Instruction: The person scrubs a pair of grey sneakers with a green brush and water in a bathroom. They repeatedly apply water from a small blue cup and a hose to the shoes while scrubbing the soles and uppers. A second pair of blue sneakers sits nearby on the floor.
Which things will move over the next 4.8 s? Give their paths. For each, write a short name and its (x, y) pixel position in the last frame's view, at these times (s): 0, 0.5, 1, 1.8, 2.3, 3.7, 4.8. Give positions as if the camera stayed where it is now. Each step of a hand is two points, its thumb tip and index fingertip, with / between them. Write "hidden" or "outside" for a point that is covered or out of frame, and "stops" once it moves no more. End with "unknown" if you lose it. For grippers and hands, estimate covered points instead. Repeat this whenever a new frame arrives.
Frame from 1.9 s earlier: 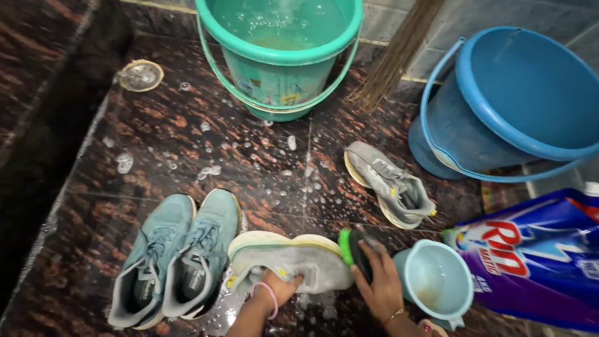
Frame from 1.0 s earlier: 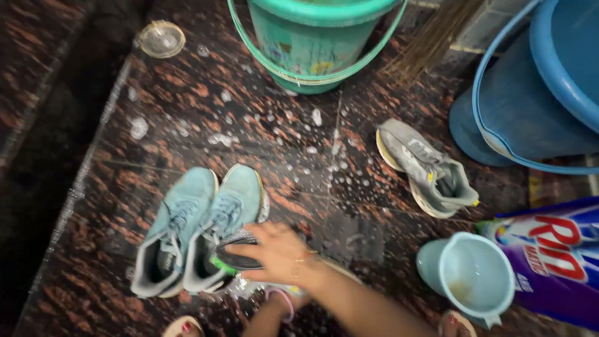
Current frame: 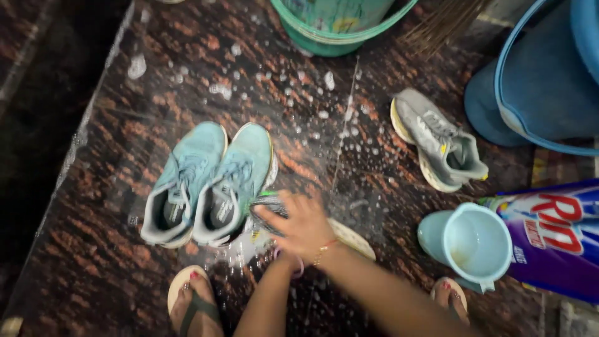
grey sneaker: (323, 239) (311, 199) (308, 226) (304, 224) (307, 224) (309, 224) (294, 221)
green scrub brush: (271, 212) (385, 256) (357, 253) (334, 145) (335, 168) (332, 207) (359, 206)
left hand: (319, 243)/(319, 224) (307, 190)/(279, 186) (340, 199)/(315, 182) (294, 172)/(307, 179) (280, 170)/(301, 171) (301, 174)/(319, 177) (348, 219)/(342, 215)
right hand: (275, 237)/(262, 207) (382, 267)/(396, 234) (361, 249)/(378, 237) (337, 154)/(347, 142) (336, 175)/(349, 160) (324, 224)/(335, 199) (357, 209)/(371, 190)

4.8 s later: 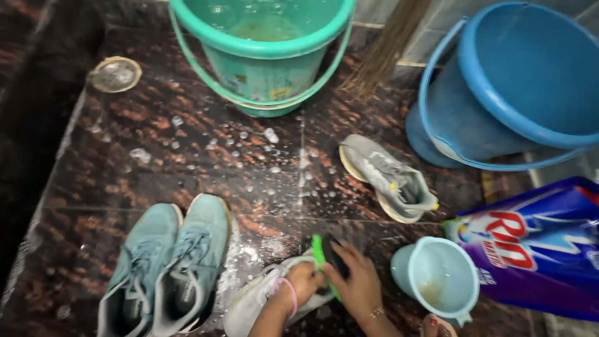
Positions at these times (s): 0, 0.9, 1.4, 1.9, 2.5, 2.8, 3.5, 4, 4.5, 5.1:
grey sneaker: (273, 292) (258, 284) (259, 277) (271, 286) (276, 288) (270, 295) (267, 287) (272, 269) (298, 251) (339, 268)
green scrub brush: (328, 262) (330, 265) (329, 249) (329, 281) (314, 266) (300, 243) (311, 227) (338, 271) (353, 300) outside
left hand: (325, 275)/(320, 271) (291, 278)/(293, 276) (282, 256)/(291, 259) (295, 255)/(301, 251) (288, 249)/(308, 243) (285, 249)/(311, 243) (291, 247)/(311, 246) (335, 285)/(326, 267) (329, 309)/(329, 281) (343, 326)/(336, 312)
right hand: (325, 267)/(335, 243) (342, 266)/(350, 250) (340, 263)/(349, 250) (337, 281)/(350, 265) (307, 273)/(313, 246) (305, 258)/(312, 233) (312, 245)/(323, 223) (345, 267)/(352, 251) (352, 282)/(353, 267) (422, 330)/(455, 311)

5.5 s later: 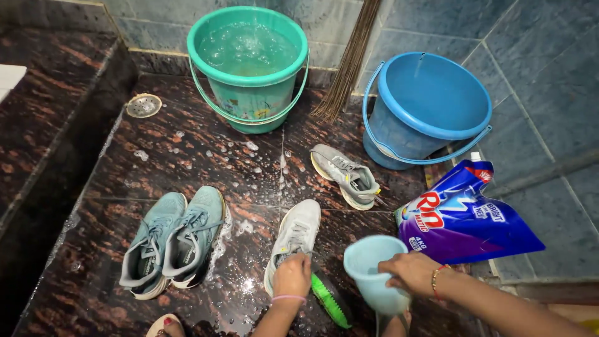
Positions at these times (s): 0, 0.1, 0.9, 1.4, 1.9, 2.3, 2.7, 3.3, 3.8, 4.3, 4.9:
grey sneaker: (294, 245) (291, 247) (293, 239) (295, 244) (298, 227) (278, 209) (276, 214) (265, 233) (257, 215) (282, 216) (280, 226)
small light blue plastic mug: (378, 271) (375, 290) (367, 246) (371, 245) (356, 214) (285, 30) (253, 70) (284, 47) (303, 216) (361, 218) (316, 232)
left hand: (307, 262)/(304, 263) (319, 252)/(321, 255) (301, 258)/(299, 250) (283, 239)/(288, 245) (309, 214)/(301, 222) (277, 205)/(268, 202) (272, 217)/(268, 209) (261, 243)/(261, 235) (266, 222)/(259, 220) (274, 201)/(269, 207) (297, 223)/(293, 226)
right hand: (391, 285)/(386, 275) (380, 296)/(373, 285) (377, 256)/(372, 251) (372, 251)/(365, 248) (315, 226)/(317, 223) (301, 16)/(296, 22) (248, 58)/(252, 62) (284, 48)/(290, 36) (298, 222)/(298, 211) (363, 232)/(365, 222) (330, 246)/(328, 234)

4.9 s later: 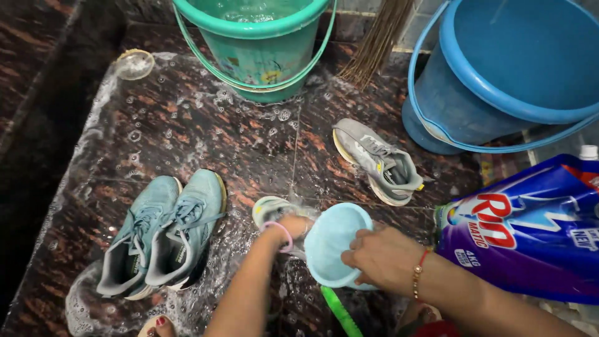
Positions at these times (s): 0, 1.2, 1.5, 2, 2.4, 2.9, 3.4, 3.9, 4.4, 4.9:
grey sneaker: (295, 225) (317, 190) (304, 184) (301, 172) (291, 190) (298, 194) (289, 175) (295, 171) (284, 173) (291, 204)
small light blue plastic mug: (341, 245) (421, 235) (385, 206) (413, 254) (366, 223) (365, 220) outside outside (333, 34) (391, 211)
left hand: (315, 225)/(311, 225) (291, 195)/(305, 184) (279, 186)/(299, 176) (281, 175)/(297, 167) (306, 184)/(305, 184) (334, 177)/(330, 176) (320, 159)/(319, 158) (327, 159)/(324, 161) (313, 160)/(315, 162) (301, 209)/(282, 199)
right hand: (363, 285)/(360, 266) (414, 231)/(408, 217) (424, 257)/(407, 229) (407, 273)/(388, 247) (419, 281)/(385, 245) (314, 231)/(301, 198) outside outside (333, 38)/(329, 22) (400, 241)/(399, 229)

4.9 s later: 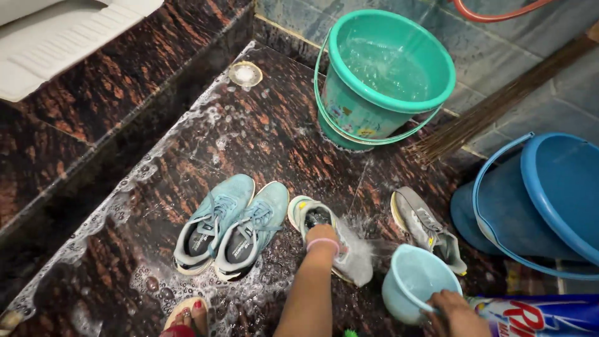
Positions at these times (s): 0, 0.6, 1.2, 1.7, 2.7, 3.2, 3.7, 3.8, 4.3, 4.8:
green scrub brush: (350, 333) (350, 333) outside (364, 246) (367, 244) (371, 286) (359, 333) (372, 313) (369, 276) (374, 305)
small light blue plastic mug: (419, 284) (437, 304) stops
left hand: (342, 248)/(326, 231) (326, 234)/(335, 238) (316, 221)/(331, 228) (338, 236)/(333, 230) (340, 239)/(336, 230) (339, 235)/(336, 229) (331, 236)/(330, 231) stops
right hand: (426, 314)/(428, 303) outside/(379, 327) (352, 331)/(357, 326) (355, 255)/(368, 242) (353, 267)/(363, 247) (348, 291)/(362, 268) outside/(356, 320) (350, 330)/(365, 308) (348, 282)/(367, 263) (344, 312)/(356, 291)

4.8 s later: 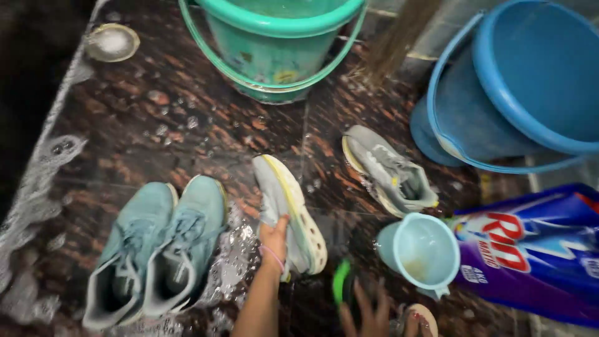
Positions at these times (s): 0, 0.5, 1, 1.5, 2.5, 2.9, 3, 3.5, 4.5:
grey sneaker: (289, 217) (283, 212) (293, 215) (295, 210) (298, 235) (287, 240) (287, 240) (293, 236) (293, 228)
green scrub brush: (351, 286) (295, 207) (271, 150) (266, 143) outside outside outside outside hidden
small light blue plastic mug: (419, 251) (419, 251) (419, 251) (419, 251) (429, 254) outside outside outside (388, 172)
left hand: (284, 215)/(280, 204) (286, 215)/(285, 208) (292, 216)/(291, 210) (296, 211)/(293, 201) (302, 226)/(291, 217) (335, 269)/(324, 270) (344, 257)/(336, 258) (307, 257)/(304, 244) (316, 170)/(303, 166)
right hand: (325, 296)/(331, 270) (291, 228)/(296, 198) (277, 178)/(281, 148) (269, 163)/(271, 135) (429, 288)/(424, 275) outside outside outside (464, 93)/(419, 111)

